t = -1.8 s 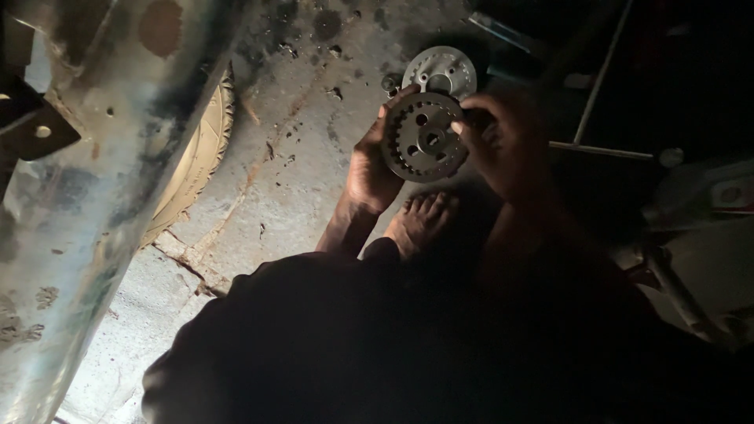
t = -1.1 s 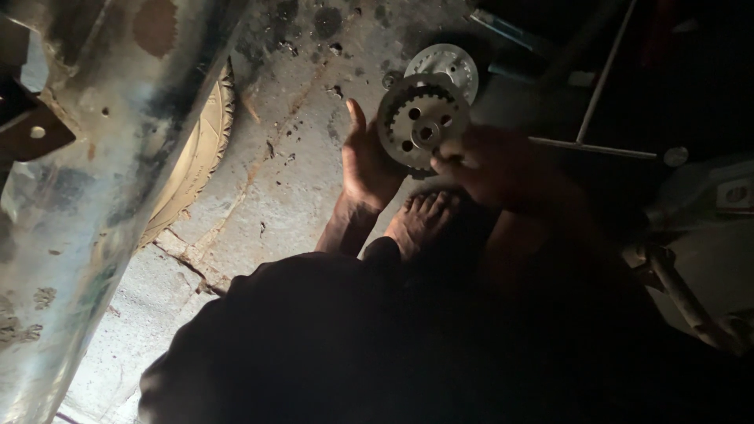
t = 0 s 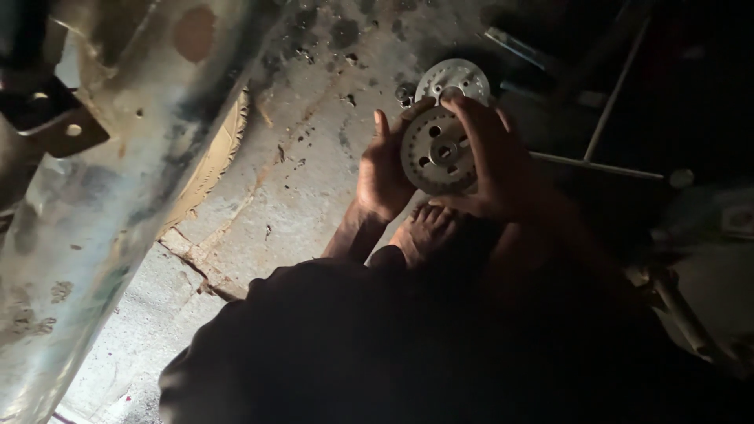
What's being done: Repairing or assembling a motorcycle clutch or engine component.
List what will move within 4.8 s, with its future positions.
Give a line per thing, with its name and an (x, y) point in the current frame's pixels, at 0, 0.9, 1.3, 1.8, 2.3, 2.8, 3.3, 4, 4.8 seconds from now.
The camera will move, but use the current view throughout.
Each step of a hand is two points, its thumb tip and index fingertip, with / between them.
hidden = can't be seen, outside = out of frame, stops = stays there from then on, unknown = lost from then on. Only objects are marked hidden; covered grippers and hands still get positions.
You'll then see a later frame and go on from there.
toothed clutch hub with stacked plates: (441, 151) (443, 144) (438, 147) (450, 146) (437, 135) (436, 141) (445, 148) (451, 144) (456, 156)
dark clutch friction ring: hidden hidden hidden hidden (437, 139) (436, 140) (444, 143) (448, 141) (455, 154)
left hand: (371, 113)/(430, 98) (374, 112)/(430, 98) (381, 116)/(426, 104) (400, 117)/(432, 101) (380, 109)/(423, 92) (385, 109)/(426, 92) (402, 116)/(437, 102) (413, 126)/(444, 104) (426, 128)/(452, 110)
right hand: (432, 203)/(449, 98) (434, 199)/(461, 96) (482, 147)/(542, 63) (679, 15)/outside (443, 196)/(434, 174) (433, 201)/(448, 116) (451, 206)/(462, 109) (425, 171)/(452, 99) (435, 170)/(448, 115)

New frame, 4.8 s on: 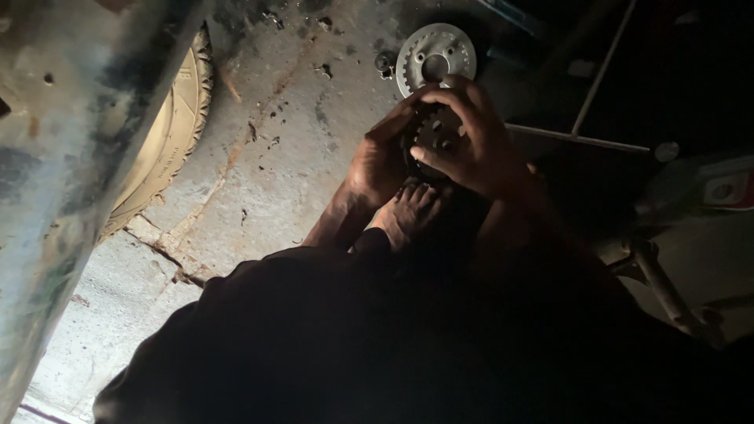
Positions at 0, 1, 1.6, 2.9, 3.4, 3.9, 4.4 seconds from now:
toothed clutch hub with stacked plates: (436, 141) (433, 144) (382, 149) (398, 149) (401, 145) (398, 146) (403, 139)
silver clutch pressure plate: (436, 62) (436, 62) (427, 75) (404, 143) (409, 138) (401, 137) (403, 136)
dark clutch friction ring: (435, 139) (433, 141) (382, 148) hidden hidden hidden hidden
left hand: (404, 111)/(432, 91) (403, 117)/(430, 88) (336, 145)/(358, 108) (354, 134)/(367, 98) (365, 134)/(374, 95) stops
right hand: (415, 157)/(427, 96) (418, 137)/(423, 103) (443, 111)/(422, 49) (399, 190)/(426, 119) (391, 183)/(432, 124) (383, 186)/(431, 120) (426, 139)/(458, 91)

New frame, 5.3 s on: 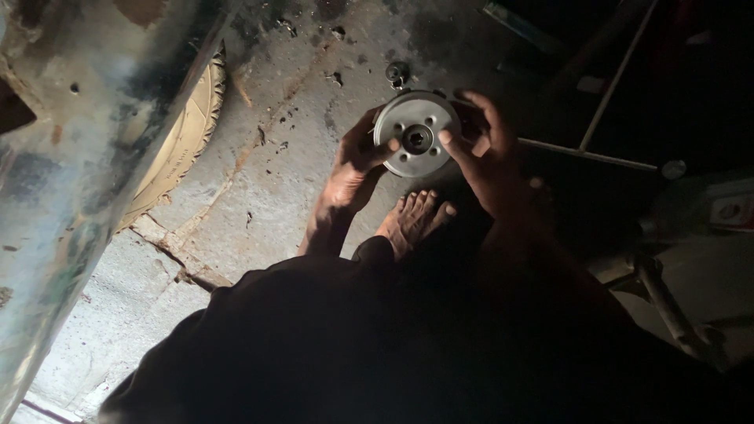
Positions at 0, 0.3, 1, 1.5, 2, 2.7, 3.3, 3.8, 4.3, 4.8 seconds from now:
toothed clutch hub with stacked plates: (417, 134) (420, 133) (424, 130) (430, 139) (454, 112) (434, 136) (438, 148) (437, 169) (439, 187) (435, 189)
silver clutch pressure plate: (417, 135) (420, 134) (425, 133) (429, 153) (451, 125) hidden hidden hidden hidden hidden
left hand: (397, 146)/(398, 107) (407, 156)/(401, 107) (409, 148)/(402, 101) (409, 166)/(412, 127) (423, 162)/(419, 111) (414, 158)/(410, 123) (422, 168)/(414, 125) (409, 170)/(413, 136) (405, 174)/(424, 151) (402, 175)/(426, 154)
right hand: (440, 136)/(461, 98) (437, 141)/(459, 94) (451, 128)/(470, 84) (447, 161)/(451, 128) (449, 142)/(464, 112) (472, 127)/(475, 102) (457, 148)/(453, 125) (480, 122)/(461, 108) (471, 160)/(460, 144) (482, 172)/(463, 149)

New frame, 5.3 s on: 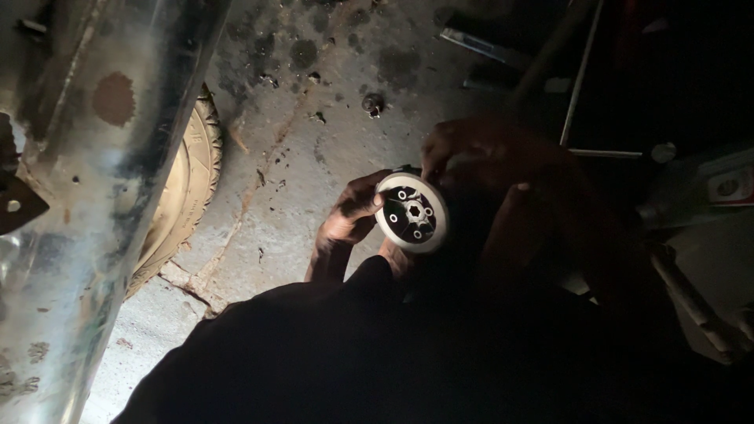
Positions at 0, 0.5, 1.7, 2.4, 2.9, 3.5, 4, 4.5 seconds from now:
toothed clutch hub with stacked plates: (412, 211) (406, 193) (409, 165) (401, 140) hidden hidden hidden hidden
left hand: (380, 200)/(407, 174) (379, 176)/(400, 159) (388, 169)/(383, 140) (387, 148)/(380, 122) unknown
right hand: (442, 186)/(430, 178) (432, 176)/(424, 161) (434, 159)/(448, 135) (423, 130)/(423, 89) unknown

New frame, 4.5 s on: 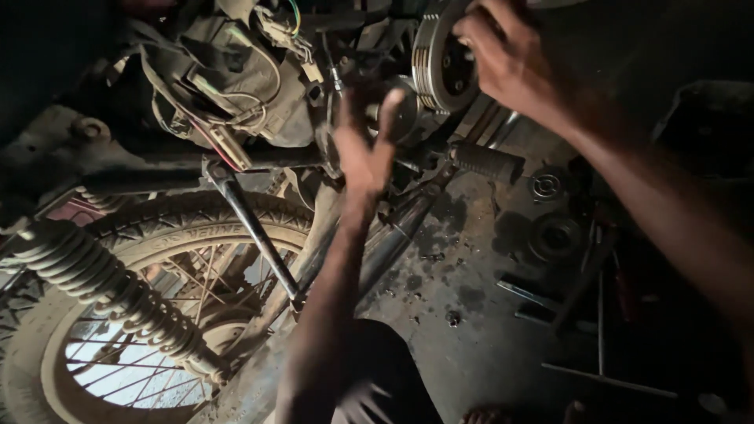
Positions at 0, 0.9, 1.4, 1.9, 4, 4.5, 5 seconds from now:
toothed clutch hub with stacked plates: (445, 61) (529, 252) hidden hidden hidden hidden hidden
left hand: (401, 101)/(354, 77) (508, 258)/(512, 250) (541, 290)/(548, 288) (509, 264)/(505, 259) unknown
right hand: (478, 33)/(466, 31) (424, 115)/(425, 101) (400, 123)/(399, 90) (398, 125)/(402, 96) (400, 112)/(403, 93) (397, 117)/(400, 91) (396, 120)/(397, 101)

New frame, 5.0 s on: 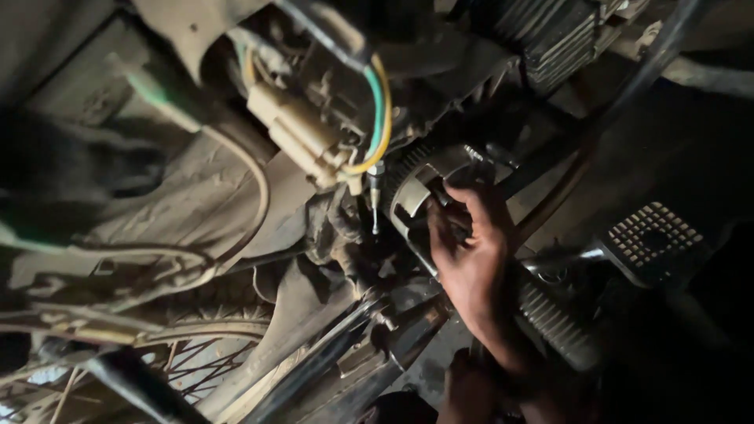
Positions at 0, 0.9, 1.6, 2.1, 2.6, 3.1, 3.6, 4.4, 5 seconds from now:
toothed clutch hub with stacked plates: hidden (465, 406) outside outside outside outside outside outside outside
slotted metal clutch basket: (436, 198) (436, 198) (436, 198) (436, 198) (434, 241) (431, 242) (437, 234) (433, 244) (426, 343)
left hand: outside/(496, 409) (448, 418)/(463, 399) outside/(452, 420) outside/(434, 417) outside outside outside outside outside
right hand: (431, 217)/(442, 192) (425, 219)/(436, 204) (428, 203)/(443, 195) (429, 169)/(442, 163) (412, 258)/(519, 178) (388, 256)/(458, 174) (395, 249)/(461, 170) (386, 255)/(463, 174) outside

